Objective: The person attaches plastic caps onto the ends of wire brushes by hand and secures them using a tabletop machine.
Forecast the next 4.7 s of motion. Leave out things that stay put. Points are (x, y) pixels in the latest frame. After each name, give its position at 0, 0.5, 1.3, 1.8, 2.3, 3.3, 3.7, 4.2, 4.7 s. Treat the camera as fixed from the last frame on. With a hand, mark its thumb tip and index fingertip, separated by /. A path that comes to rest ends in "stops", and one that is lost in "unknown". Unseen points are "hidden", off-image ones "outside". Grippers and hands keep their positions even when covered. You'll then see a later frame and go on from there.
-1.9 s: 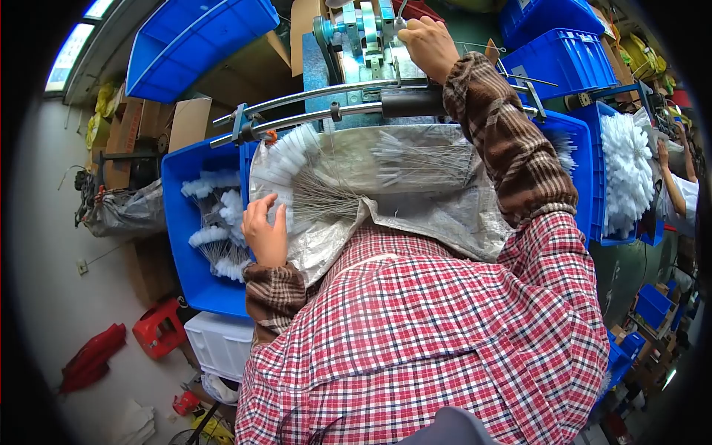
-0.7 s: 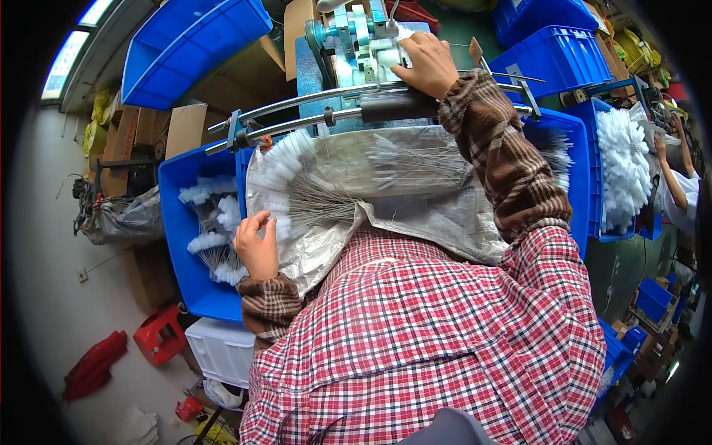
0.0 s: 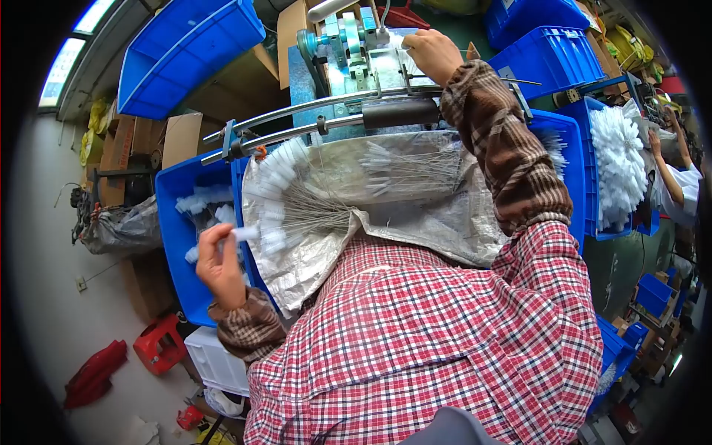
white-bristled wire brush: (265, 230) (288, 219) (335, 166) (364, 166) (381, 160) (392, 136) (420, 62) (413, 42) (411, 46)
left hand: (231, 236)/(227, 227) (261, 193)/(261, 182) (328, 167)/(327, 158) (243, 211)/(188, 91) unknown
right hand: (412, 47)/(406, 44) (414, 145)/(416, 145) (352, 171)/(355, 162) (362, 171)/(367, 165) (378, 166)/(380, 156) (391, 139)/(392, 132) (415, 68)/(415, 66) (387, 47)/(384, 50) (383, 49)/(380, 51)

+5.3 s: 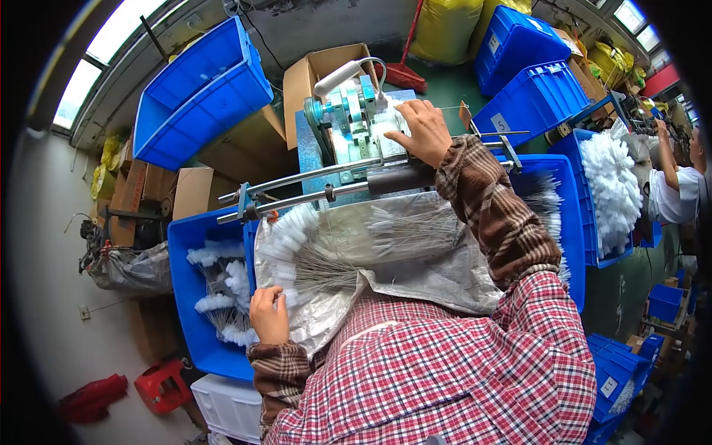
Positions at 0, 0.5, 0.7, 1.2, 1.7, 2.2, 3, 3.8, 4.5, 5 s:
white-bristled wire brush: (416, 109) (421, 109) (418, 111) (421, 114) (402, 114) (415, 113) (421, 111) (420, 113) (406, 113) (415, 110)
white-bristled wire brush: hidden hidden hidden hidden hidden (293, 294) (299, 281) (532, 148) (530, 136) (361, 236)
machine sliding carriage with dark cylinder: (400, 178) (401, 180) (401, 180) (399, 180) (382, 183) (398, 178) (398, 179) (372, 182) (362, 182) (399, 179)
left hand: (285, 299)/(280, 293) (282, 300)/(276, 294) (283, 299)/(277, 293) (286, 303)/(282, 296) (285, 307)/(280, 296) (270, 300)/(268, 294) (261, 277)/(255, 271) (523, 128)/(522, 111) (518, 115)/(513, 97) (331, 225)/(324, 211)
right hand: (389, 132)/(399, 110) (409, 118)/(402, 116) (408, 116)/(400, 112) (391, 140)/(403, 121) (379, 142)/(386, 127) (395, 131)/(398, 115) (391, 139)/(400, 121) (391, 139)/(399, 125) (381, 142)/(388, 127) (406, 114)/(403, 113)

